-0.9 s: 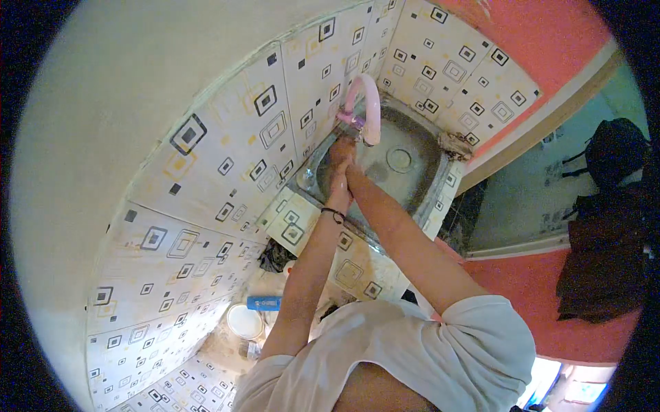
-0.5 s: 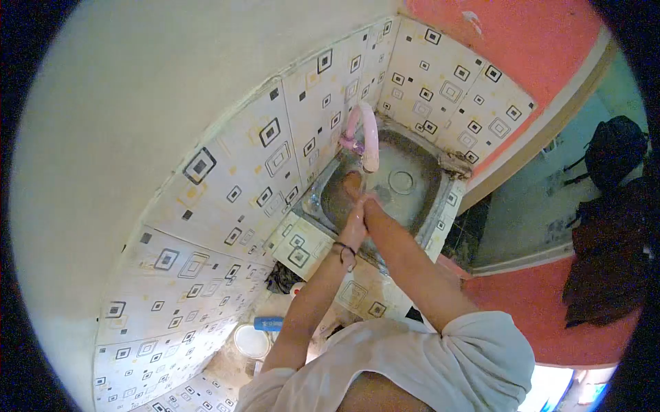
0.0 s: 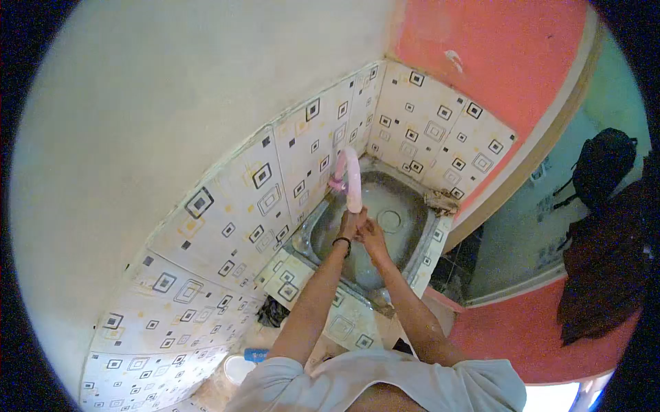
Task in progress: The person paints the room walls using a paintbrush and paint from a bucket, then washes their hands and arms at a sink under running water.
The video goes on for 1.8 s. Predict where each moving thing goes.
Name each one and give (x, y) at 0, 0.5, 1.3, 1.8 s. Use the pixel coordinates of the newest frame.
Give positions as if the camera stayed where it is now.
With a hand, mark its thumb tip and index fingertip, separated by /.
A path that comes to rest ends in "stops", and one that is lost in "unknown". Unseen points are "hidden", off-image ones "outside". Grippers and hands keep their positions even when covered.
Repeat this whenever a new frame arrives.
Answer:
pink faucet handle: (336, 184) (339, 190) (344, 200) (344, 200)
left hand: (366, 209)/(363, 211) (354, 245)/(348, 241) (374, 295)/(365, 287) (378, 325)/(362, 321)
right hand: (358, 225)/(364, 217) (352, 208)/(351, 194) (385, 261)/(383, 247) (379, 284)/(374, 266)

